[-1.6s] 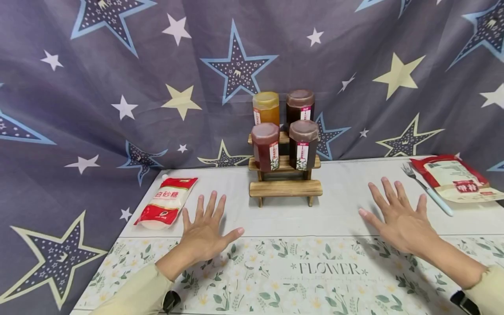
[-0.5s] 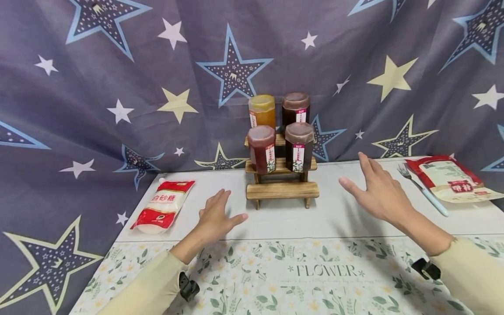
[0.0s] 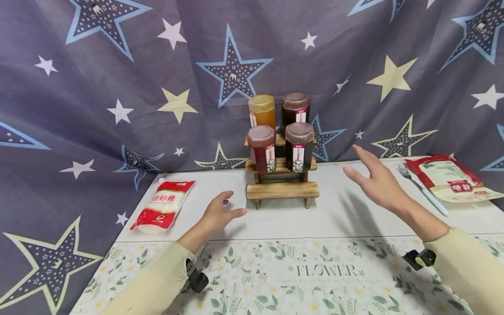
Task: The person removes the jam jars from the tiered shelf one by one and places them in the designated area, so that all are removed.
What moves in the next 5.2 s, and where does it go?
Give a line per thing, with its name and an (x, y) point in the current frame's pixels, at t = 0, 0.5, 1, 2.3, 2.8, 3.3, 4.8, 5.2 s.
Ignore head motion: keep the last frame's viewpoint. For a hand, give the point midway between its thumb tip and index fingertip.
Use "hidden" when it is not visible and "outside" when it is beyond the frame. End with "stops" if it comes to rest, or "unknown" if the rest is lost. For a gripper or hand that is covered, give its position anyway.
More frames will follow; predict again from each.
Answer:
dark jam jar: (296, 108) (296, 108) (296, 108) (296, 108) (295, 108) (295, 108) (323, 108) (342, 119)
left hand: (234, 200) (239, 196) (248, 192) stops
right hand: (345, 155) (344, 143) (338, 129) (305, 101) (294, 101) (288, 104) (317, 94) (336, 104)

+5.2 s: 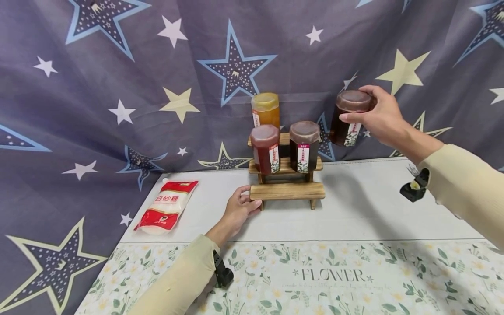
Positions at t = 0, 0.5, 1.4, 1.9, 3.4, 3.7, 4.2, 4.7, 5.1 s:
dark jam jar: (350, 117) (363, 134) (359, 163) (357, 171) (355, 177) stops
right hand: (343, 102) (356, 119) (354, 149) (350, 159) (350, 119) (340, 104) (315, 95) (292, 91) (279, 97)

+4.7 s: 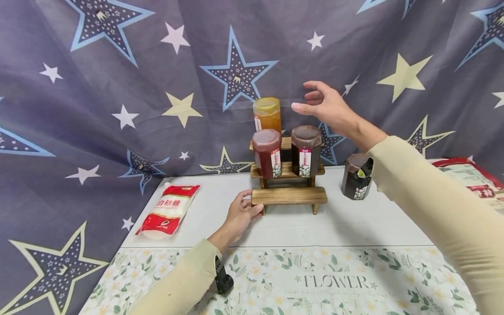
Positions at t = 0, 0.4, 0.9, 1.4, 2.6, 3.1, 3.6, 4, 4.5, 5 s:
yellow jam jar: (267, 115) (267, 115) (267, 115) (266, 115) (266, 115) (279, 103) (296, 94) (321, 85) (354, 93) (389, 106)
right hand: (293, 96) (281, 101) (271, 102) (261, 107) (257, 111) (268, 94) (284, 83) (309, 73) (345, 81) (383, 92)

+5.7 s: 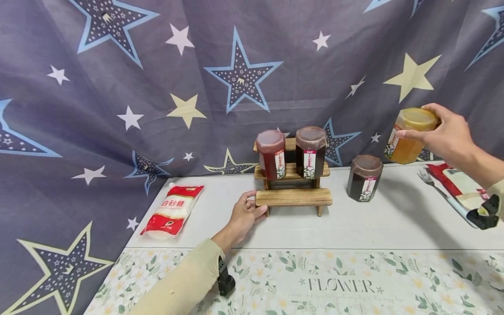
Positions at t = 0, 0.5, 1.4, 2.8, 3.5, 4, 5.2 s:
yellow jam jar: (409, 136) (410, 154) (402, 172) (400, 177) (405, 174) stops
right hand: (401, 122) (403, 140) (392, 159) (392, 165) (388, 157) (375, 140) (309, 140)

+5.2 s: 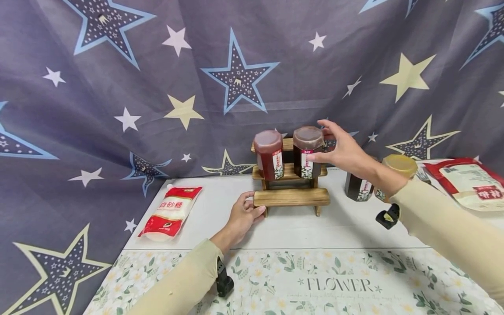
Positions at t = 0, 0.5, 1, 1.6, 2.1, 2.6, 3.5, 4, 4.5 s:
dark jam jar: (308, 152) (307, 153) (307, 152) (315, 153) (342, 162) (364, 177) (386, 205) stops
right hand: (306, 140) (297, 143) (297, 144) (305, 144) (333, 153) (355, 167) (380, 191) stops

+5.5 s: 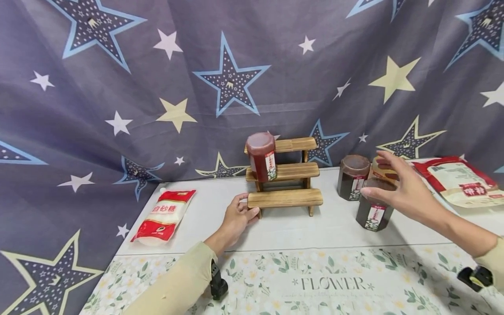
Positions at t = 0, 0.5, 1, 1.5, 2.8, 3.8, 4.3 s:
red jam jar: (262, 157) (262, 157) (262, 157) (262, 157) (262, 156) (277, 152) (311, 151)
right hand: (363, 170) (317, 163) (285, 152) (264, 148) (254, 147) (269, 140) (307, 138)

